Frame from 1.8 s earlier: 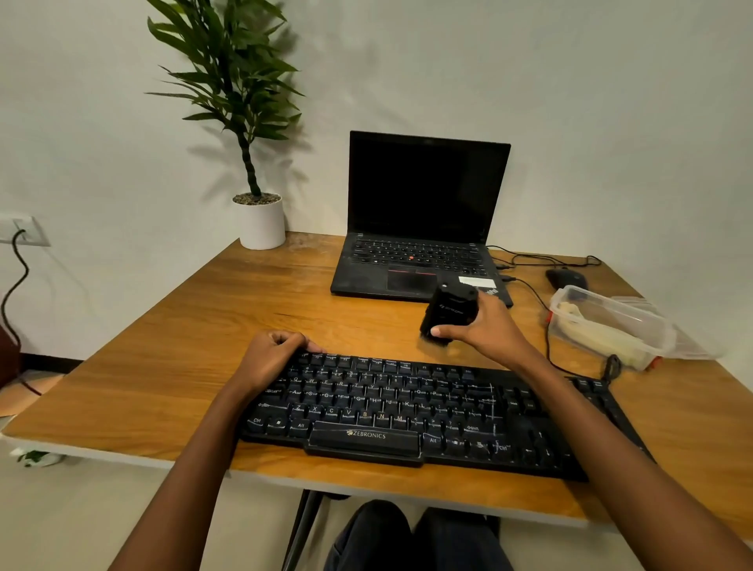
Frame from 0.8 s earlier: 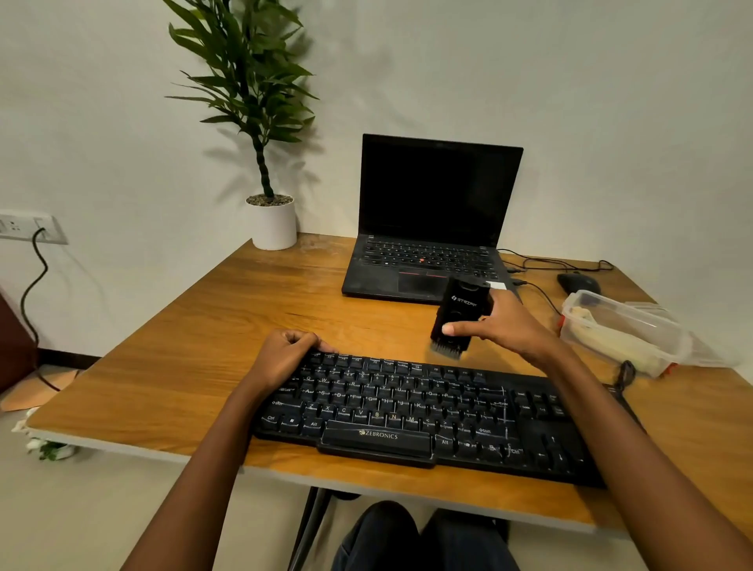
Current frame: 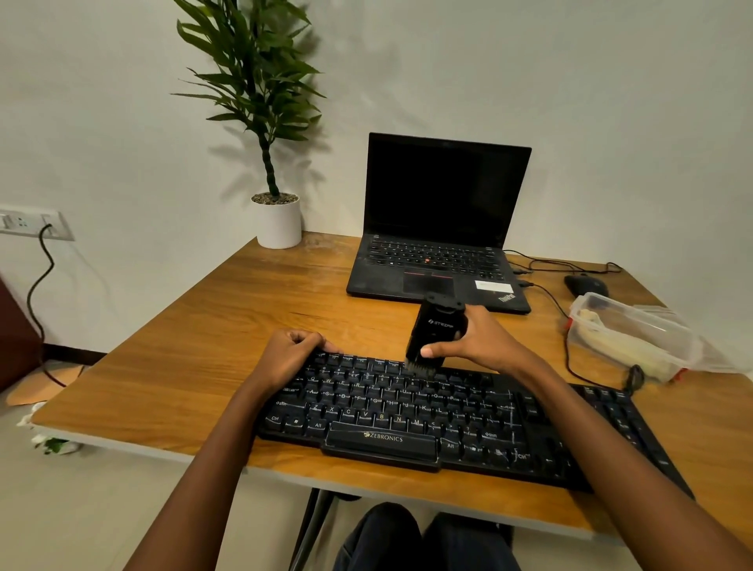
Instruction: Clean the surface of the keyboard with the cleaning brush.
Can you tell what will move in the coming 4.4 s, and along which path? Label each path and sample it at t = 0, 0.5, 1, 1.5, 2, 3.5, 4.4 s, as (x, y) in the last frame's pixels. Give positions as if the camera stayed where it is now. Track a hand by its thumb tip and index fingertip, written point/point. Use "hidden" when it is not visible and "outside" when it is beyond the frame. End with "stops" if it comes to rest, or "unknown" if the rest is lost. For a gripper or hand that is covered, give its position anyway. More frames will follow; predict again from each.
black cleaning brush: (435, 333) (448, 335) (441, 334) (431, 331) (426, 330) (418, 331) (411, 330)
right hand: (422, 350)/(425, 310) (437, 356)/(433, 318) (428, 356)/(425, 316) (417, 351)/(418, 313) (411, 348)/(413, 310) (405, 350)/(401, 306) (394, 350)/(395, 306)

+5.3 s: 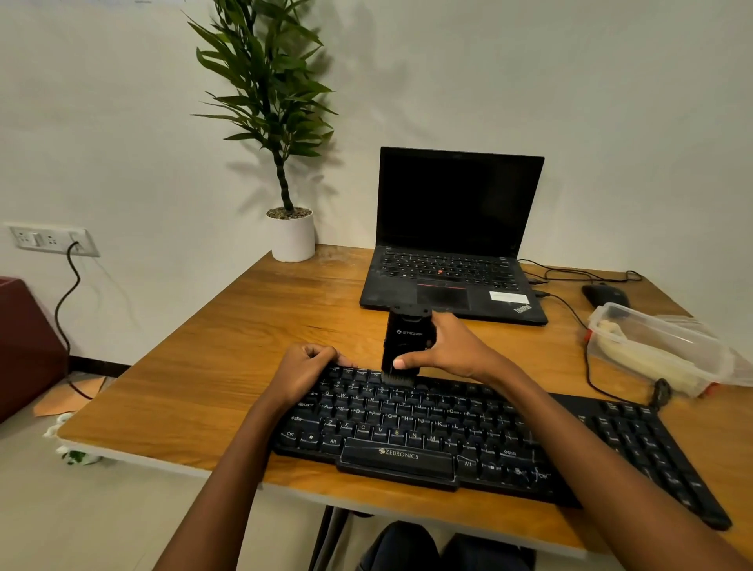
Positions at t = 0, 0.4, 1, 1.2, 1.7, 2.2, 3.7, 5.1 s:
black cleaning brush: (407, 341) (401, 339) (393, 342) (397, 331) (395, 332) (385, 335) (382, 337) (367, 340)
right hand: (392, 361)/(394, 317) (386, 358)/(389, 316) (378, 361)/(381, 314) (380, 349)/(387, 310) (377, 352)/(385, 311) (369, 353)/(377, 311) (364, 354)/(374, 313) (360, 366)/(357, 325)

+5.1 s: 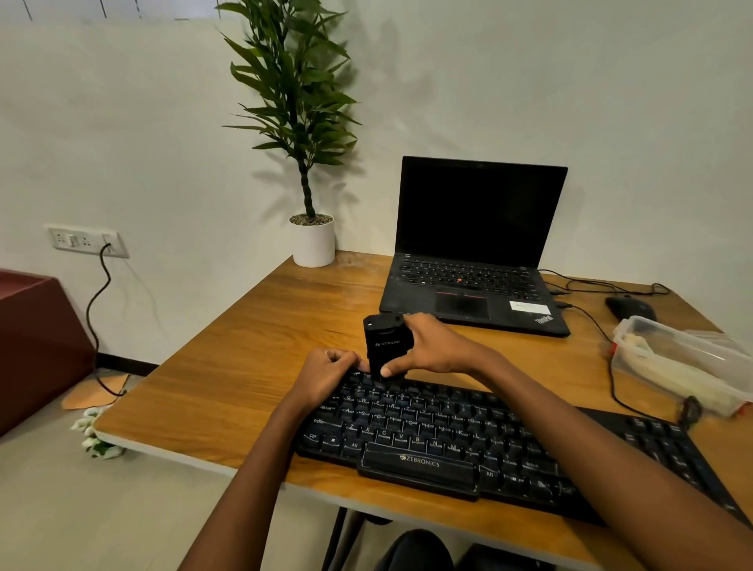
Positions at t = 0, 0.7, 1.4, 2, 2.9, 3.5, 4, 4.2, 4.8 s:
black cleaning brush: (388, 346) (386, 336) (390, 346) (372, 342) (370, 334) (346, 341) (367, 329) (348, 334) (345, 334)
left hand: (356, 357)/(368, 374) (355, 357)/(370, 372) (355, 356)/(369, 372) (325, 372)/(334, 364) (328, 373)/(334, 366) (326, 373)/(333, 371) (326, 373)/(334, 362) stops
right hand: (381, 371)/(378, 331) (376, 356)/(374, 319) (374, 365)/(377, 324) (358, 362)/(358, 320) (359, 355)/(358, 317) (335, 367)/(331, 323) (354, 350)/(359, 315) (333, 355)/(338, 316) (333, 352)/(335, 313)

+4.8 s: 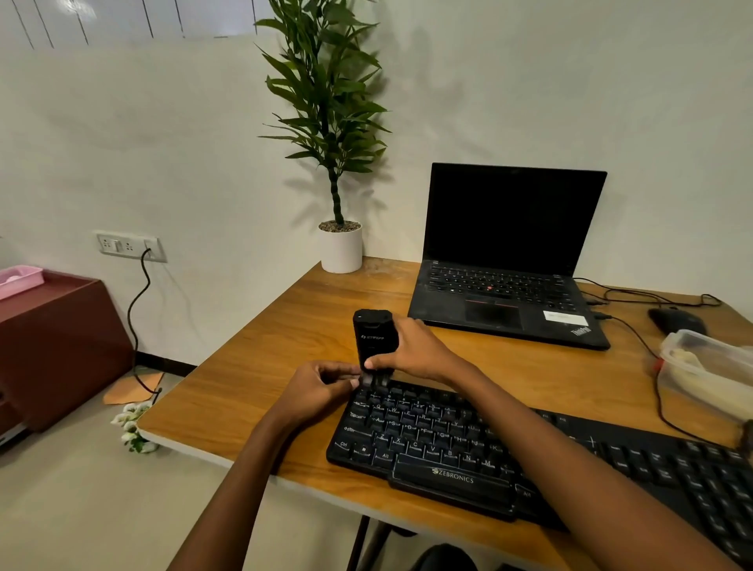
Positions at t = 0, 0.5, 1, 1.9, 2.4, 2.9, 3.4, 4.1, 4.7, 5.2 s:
black cleaning brush: (375, 343) (398, 343) (418, 344) (457, 363) (485, 363) (519, 376) (637, 382) (602, 399) (635, 406) (609, 402)
left hand: (356, 381)/(364, 372) (356, 381)/(362, 368) (357, 380)/(363, 369) (356, 381)/(365, 368) (357, 379)/(369, 366) (448, 377)/(454, 370) (558, 467)/(547, 389) (548, 508)/(543, 382) stops
right hand: (364, 361)/(366, 322) (385, 363)/(386, 324) (403, 366)/(407, 328) (441, 378)/(440, 333) (467, 379)/(468, 336) (506, 396)/(503, 353) (606, 381)/(633, 360) (585, 427)/(583, 374) (615, 430)/(619, 384) (595, 428)/(588, 369)

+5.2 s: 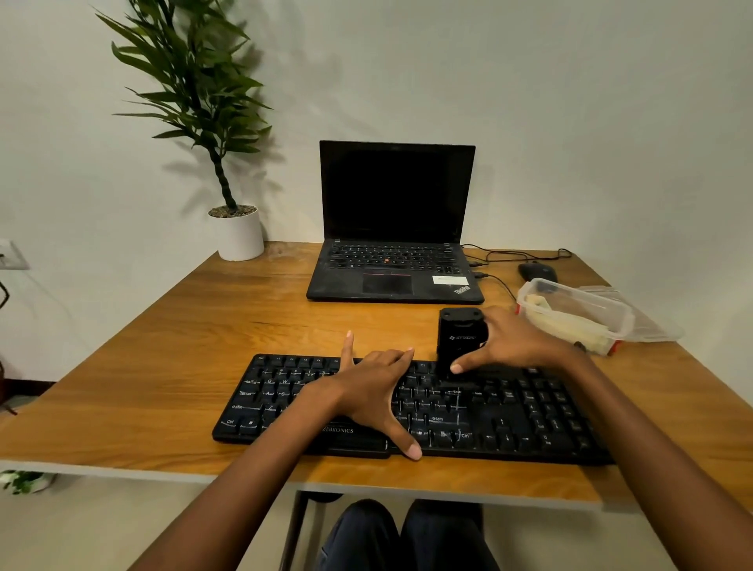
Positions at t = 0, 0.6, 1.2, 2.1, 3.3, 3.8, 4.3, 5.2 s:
black cleaning brush: (460, 343) (467, 354) (488, 369) (471, 365) (484, 368) (455, 390) (470, 387) (457, 389)
right hand: (450, 366)/(445, 317) (447, 376)/(449, 331) (466, 399)/(467, 355) (447, 388)/(456, 341) (456, 394)/(469, 351) (436, 421)/(428, 365) (451, 419)/(448, 368) (442, 423)/(431, 373)

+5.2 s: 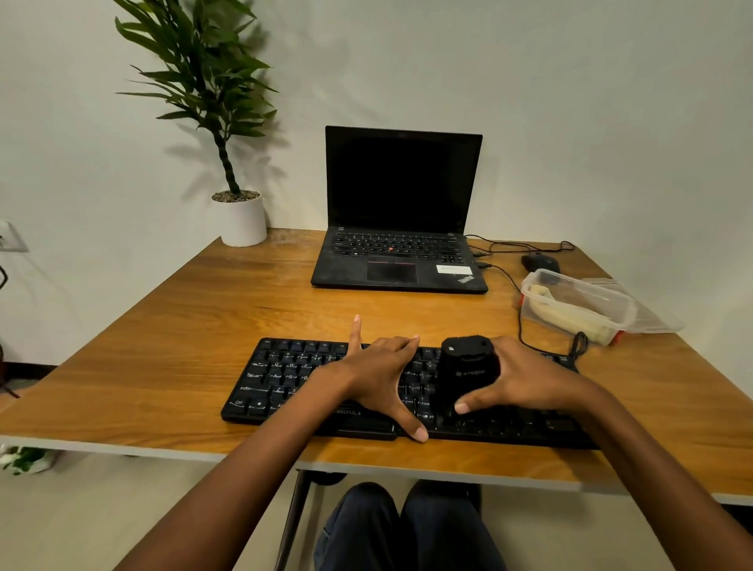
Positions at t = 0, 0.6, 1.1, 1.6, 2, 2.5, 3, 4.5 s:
black cleaning brush: (466, 373) (483, 372) (470, 377) (459, 378) (465, 368) (542, 325) (465, 341) (448, 329)
right hand: (451, 406)/(441, 358) (465, 404)/(468, 354) (451, 407)/(448, 356) (445, 410)/(438, 356) (452, 402)/(444, 350) (507, 331)/(522, 310) (432, 355)/(454, 347) (420, 344)/(438, 332)

